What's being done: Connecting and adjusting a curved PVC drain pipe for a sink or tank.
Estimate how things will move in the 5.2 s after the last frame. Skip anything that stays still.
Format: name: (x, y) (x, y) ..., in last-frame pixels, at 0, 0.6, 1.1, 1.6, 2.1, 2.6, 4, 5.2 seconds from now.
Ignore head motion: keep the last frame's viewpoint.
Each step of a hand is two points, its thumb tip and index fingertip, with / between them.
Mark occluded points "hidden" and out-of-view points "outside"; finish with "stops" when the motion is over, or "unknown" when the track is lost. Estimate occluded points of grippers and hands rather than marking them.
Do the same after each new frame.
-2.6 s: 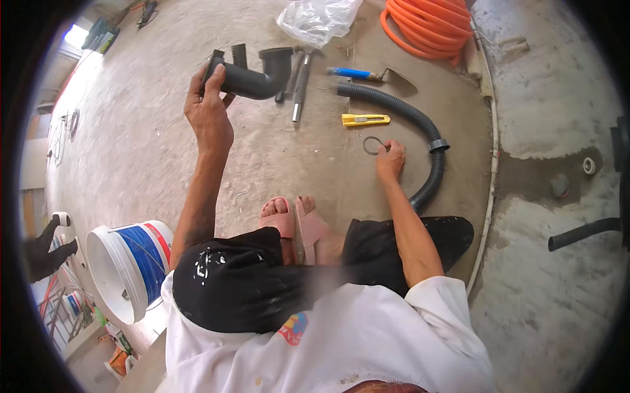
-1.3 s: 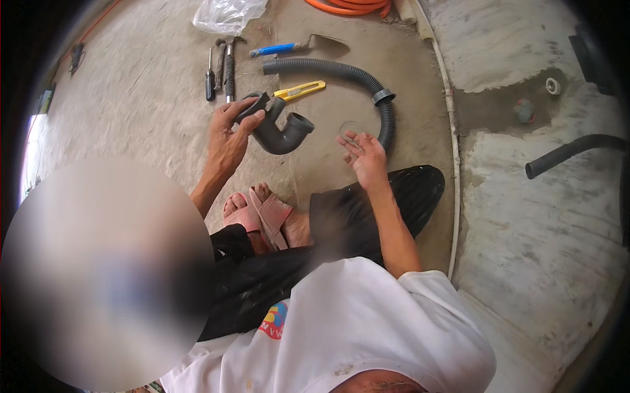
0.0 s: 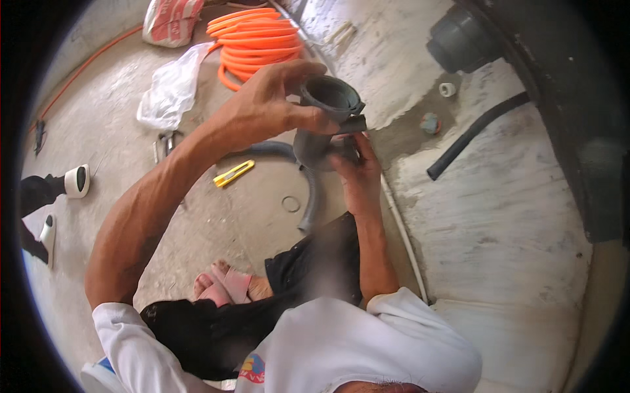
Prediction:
dark gray curved PVC drain trap: (320, 128) (396, 99) (408, 89) (404, 93) (417, 96) (412, 89) stops
left hand: (328, 127)/(332, 74) (417, 93)/(417, 69) (435, 76)/(432, 58) (434, 78)/(426, 53) (448, 83)/(429, 47) (442, 83)/(424, 45) (436, 79)/(435, 59) (442, 81)/(433, 55)
right hand: (330, 156)/(339, 128) (398, 124)/(415, 112) (417, 109)/(426, 103) (394, 143)/(404, 134) (365, 173)/(371, 161) (417, 104)/(406, 91) (417, 102)/(413, 88) (419, 102)/(413, 89)

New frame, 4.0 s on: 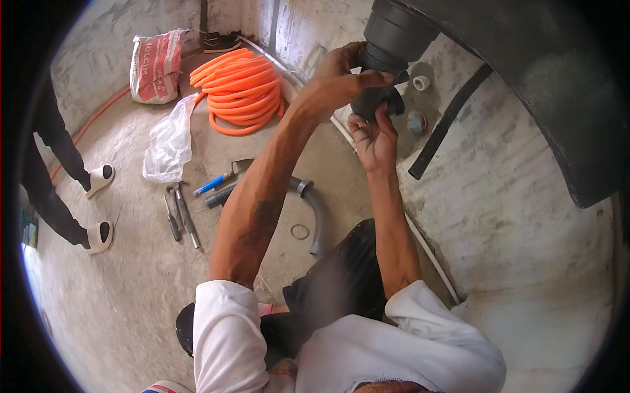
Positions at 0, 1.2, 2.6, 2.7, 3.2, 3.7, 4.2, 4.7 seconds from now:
dark gray curved PVC drain trap: (372, 95) (375, 96) (377, 97) (381, 98) (375, 98) (382, 100) (379, 96) (381, 74)
left hand: (389, 78)/(385, 58) (396, 77)/(383, 54) (401, 75)/(360, 33) (407, 78)/(360, 34) (401, 85)/(365, 27) (407, 86)/(364, 25) (391, 78)/(352, 23) (383, 79)/(365, 41)
right hand: (386, 106)/(380, 93) (387, 105)/(379, 94) (391, 104)/(379, 91) (390, 104)/(378, 91) (391, 103)/(378, 92) (389, 104)/(376, 92) (389, 104)/(376, 88) (386, 102)/(367, 87)

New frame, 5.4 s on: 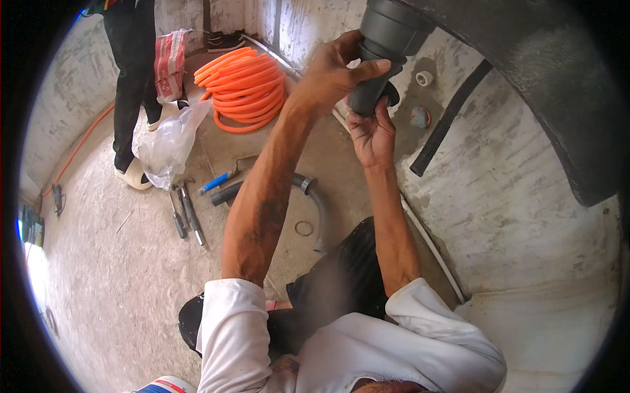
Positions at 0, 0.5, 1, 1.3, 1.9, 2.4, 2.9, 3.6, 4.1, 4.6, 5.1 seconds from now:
dark gray curved PVC drain trap: (370, 90) (374, 93) (379, 66) (375, 66) (370, 85) (370, 93) (376, 93) (383, 88) (368, 79) (365, 83) (371, 82)
left hand: (392, 66)/(383, 44) (403, 76)/(360, 27) (391, 74)/(344, 28) (394, 76)/(355, 52) (376, 58)/(369, 38) (405, 80)/(372, 39) (404, 82)/(374, 41) (384, 65)/(354, 44) (367, 94)/(336, 47) (378, 108)/(359, 81) (381, 111)/(360, 82)
right hand: (389, 99)/(372, 84) (392, 99)/(375, 84) (384, 96)/(365, 80) (383, 97)/(367, 80) (388, 97)/(371, 83) (387, 97)/(373, 84) (386, 98)/(374, 84) (384, 93)/(370, 81) (386, 98)/(372, 91) (349, 52)/(404, 56) (381, 63)/(408, 47)

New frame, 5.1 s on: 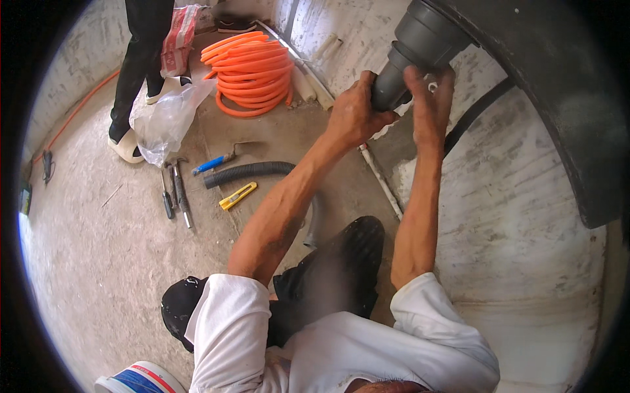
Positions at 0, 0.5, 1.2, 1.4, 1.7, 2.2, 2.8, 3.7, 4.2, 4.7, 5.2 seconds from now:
dark gray curved PVC drain trap: (389, 85) (389, 81) (384, 82) (403, 65) (384, 81) (389, 92) (411, 99) (387, 93) (388, 89) (404, 101) (412, 78)
left hand: (393, 115)/(376, 83) (389, 114)/(376, 82) (387, 114)/(368, 83) (387, 102)/(374, 84) (387, 110)/(367, 81) (414, 82)/(387, 29) (429, 74)/(377, 21) (425, 85)/(411, 63) (416, 74)/(402, 47) (423, 77)/(385, 39) (424, 85)/(383, 38)
right hand: (407, 70)/(429, 58) (422, 71)/(424, 61) (415, 65)/(432, 71) (379, 43)/(436, 65) (397, 54)/(448, 59) (411, 92)/(421, 82) (387, 103)/(401, 84) (384, 106)/(392, 94) (385, 106)/(393, 91) stops

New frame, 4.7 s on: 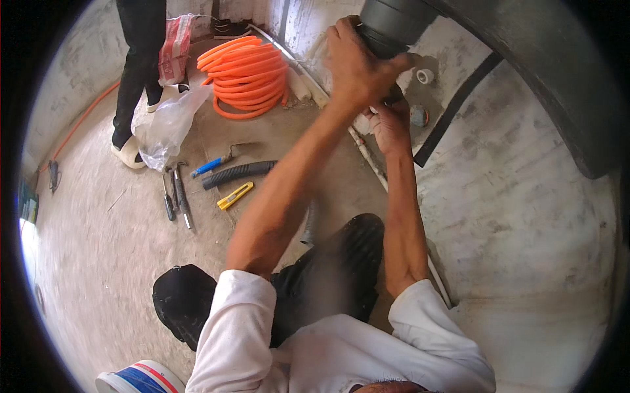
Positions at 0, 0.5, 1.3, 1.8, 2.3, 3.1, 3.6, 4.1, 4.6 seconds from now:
dark gray curved PVC drain trap: (390, 86) (394, 62) (369, 75) (372, 79) (391, 88) (368, 77) (390, 86) (368, 76) (367, 80)
left hand: (406, 59)/(364, 26) (408, 68)/(358, 24) (383, 52)/(378, 39) (400, 64)/(388, 38) (406, 56)/(359, 25) (384, 52)/(373, 31) (402, 57)/(354, 14) (390, 56)/(386, 33) (393, 61)/(383, 38)
right hand: (368, 92)/(377, 78) (369, 90)/(376, 76) (370, 90)/(376, 79) (374, 94)/(380, 80) (377, 92)/(381, 77) (380, 87)/(381, 76) (382, 89)/(385, 76) (379, 87)/(379, 79) (380, 93)/(382, 85)

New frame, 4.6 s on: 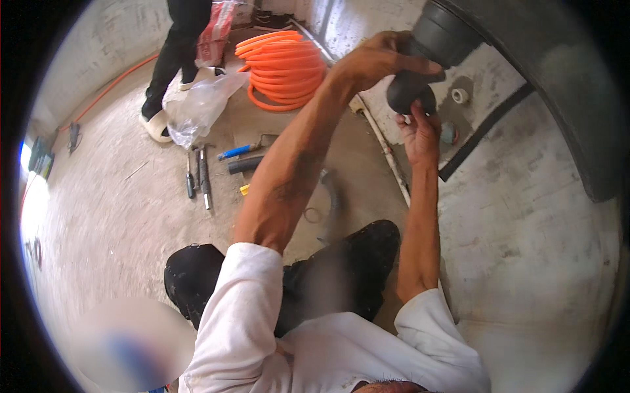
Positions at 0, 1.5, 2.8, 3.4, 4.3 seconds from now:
dark gray curved PVC drain trap: (408, 87) (407, 82) (409, 79) (417, 79) (416, 77)
left hand: (436, 73)/(426, 50) (432, 70)/(419, 34) (419, 103)/(394, 75) (418, 110)/(398, 82) (413, 106)/(394, 81)
right hand: (417, 102)/(420, 94) (418, 94)/(417, 87) (408, 47)/(437, 54) (483, 65)/(462, 52) (431, 56)/(440, 44)

